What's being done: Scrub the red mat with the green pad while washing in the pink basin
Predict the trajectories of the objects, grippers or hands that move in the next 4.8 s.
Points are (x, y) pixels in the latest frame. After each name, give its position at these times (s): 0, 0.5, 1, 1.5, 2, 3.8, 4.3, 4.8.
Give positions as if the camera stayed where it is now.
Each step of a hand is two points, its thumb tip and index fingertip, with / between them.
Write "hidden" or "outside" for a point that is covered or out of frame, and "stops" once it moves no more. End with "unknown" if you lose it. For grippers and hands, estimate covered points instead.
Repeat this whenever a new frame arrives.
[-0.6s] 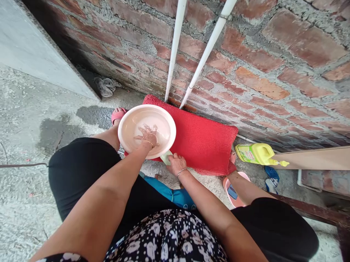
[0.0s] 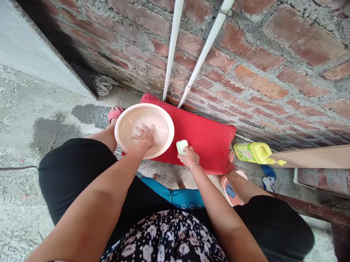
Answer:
pale green scrub pad: (183, 148) (212, 155) (200, 144) (184, 141) (212, 154) (192, 148) (191, 147) (185, 153)
right hand: (180, 155)/(183, 152) (205, 157)/(209, 157) (196, 149)/(200, 147) (181, 148)/(185, 145) (204, 156)/(209, 156) (187, 153)/(191, 153) (184, 150)/(188, 146) (148, 149)/(142, 135)

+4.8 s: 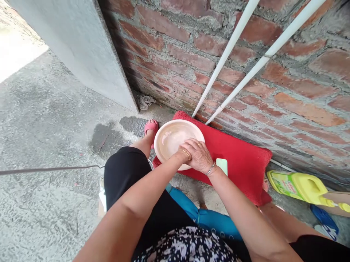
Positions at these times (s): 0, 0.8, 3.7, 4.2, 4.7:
pale green scrub pad: (221, 167) (221, 167) (221, 167) (222, 164) (220, 152)
right hand: (183, 160)/(180, 146) (187, 178)/(179, 166) (194, 173)/(196, 159) (213, 163)/(219, 158) (212, 153)/(217, 147)

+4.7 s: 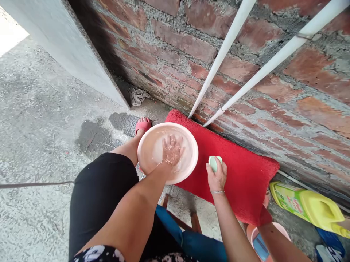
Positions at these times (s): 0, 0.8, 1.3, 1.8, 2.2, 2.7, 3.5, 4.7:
pale green scrub pad: (215, 164) (239, 171) (208, 143) (205, 138) (202, 133) (268, 172) (235, 163) (256, 186)
right hand: (207, 164)/(213, 157) (232, 163)/(239, 162) (203, 146)/(206, 140) unknown

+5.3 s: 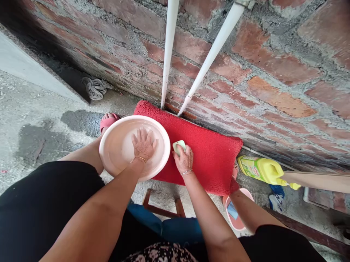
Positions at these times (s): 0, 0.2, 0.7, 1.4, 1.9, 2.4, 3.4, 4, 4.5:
pale green scrub pad: (179, 148) (194, 152) (187, 153) (176, 153) (221, 170) (181, 165) (215, 177) (192, 173) (191, 158)
left hand: (155, 140)/(150, 132) (155, 141)/(150, 132) (155, 141)/(150, 131) (155, 140)/(151, 131) (155, 140)/(151, 131) (152, 142)/(152, 133) (152, 154)/(145, 140) (152, 160)/(145, 138) (152, 157)/(144, 136)
right hand: (174, 151)/(176, 146) (188, 155)/(191, 150) unknown

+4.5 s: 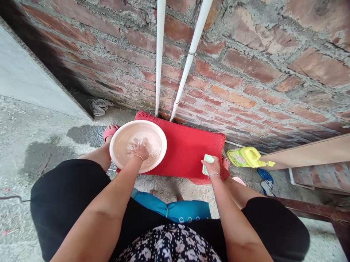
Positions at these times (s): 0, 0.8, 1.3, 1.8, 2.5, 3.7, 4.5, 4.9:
pale green scrub pad: (185, 152) (181, 134) (213, 143) (169, 126) (213, 141) (208, 148) (198, 142) (212, 150)

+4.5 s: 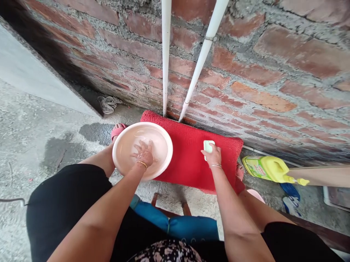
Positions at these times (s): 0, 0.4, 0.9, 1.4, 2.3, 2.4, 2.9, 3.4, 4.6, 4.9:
pale green scrub pad: (209, 148) (226, 159) (182, 148) (180, 151) (177, 156) (181, 157) (200, 161) (223, 171) (177, 169) (202, 174)
right hand: (202, 151)/(208, 144) (217, 159)/(227, 156) (178, 154)/(181, 147) unknown

